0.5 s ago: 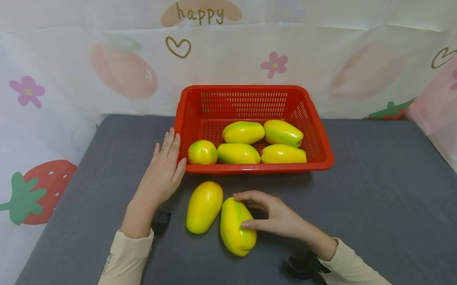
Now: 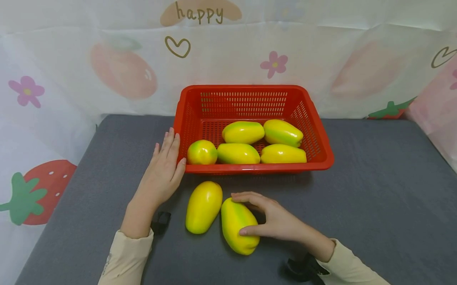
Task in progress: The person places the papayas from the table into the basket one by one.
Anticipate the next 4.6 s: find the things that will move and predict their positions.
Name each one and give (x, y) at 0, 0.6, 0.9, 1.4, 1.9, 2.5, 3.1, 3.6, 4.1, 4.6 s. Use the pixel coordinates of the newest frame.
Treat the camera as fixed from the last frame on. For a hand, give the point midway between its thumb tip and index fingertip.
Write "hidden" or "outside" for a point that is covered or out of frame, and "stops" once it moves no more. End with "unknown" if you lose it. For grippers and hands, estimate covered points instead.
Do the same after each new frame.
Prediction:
yellow papaya with green stripe: (239, 226) (242, 225) (243, 224) (248, 219) (246, 217) (247, 205) (239, 184) (227, 162) (216, 156) (224, 131)
right hand: (231, 209) (233, 212) (234, 215) (245, 211) (243, 210) (246, 198) (239, 180) (226, 154) (216, 147) (222, 128)

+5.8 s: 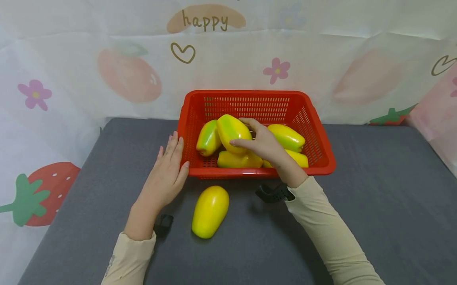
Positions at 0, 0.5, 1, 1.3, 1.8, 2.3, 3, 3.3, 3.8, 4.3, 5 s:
yellow papaya with green stripe: (234, 134) (221, 138) (215, 144) stops
right hand: (231, 130) (231, 134) (236, 142) (238, 162) (228, 184) (223, 194) (216, 194) (214, 197) (213, 199) stops

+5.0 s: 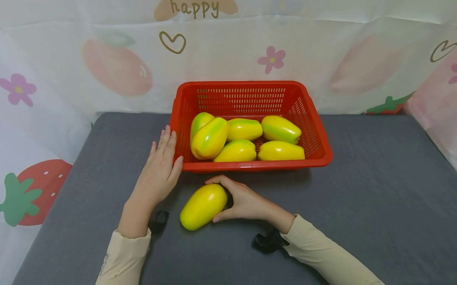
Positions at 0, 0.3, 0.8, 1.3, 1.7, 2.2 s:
yellow papaya: (204, 207) (203, 207) (204, 204) (210, 202) (225, 180) (255, 143)
right hand: (208, 197) (208, 197) (208, 196) (216, 193) (231, 175) (256, 144)

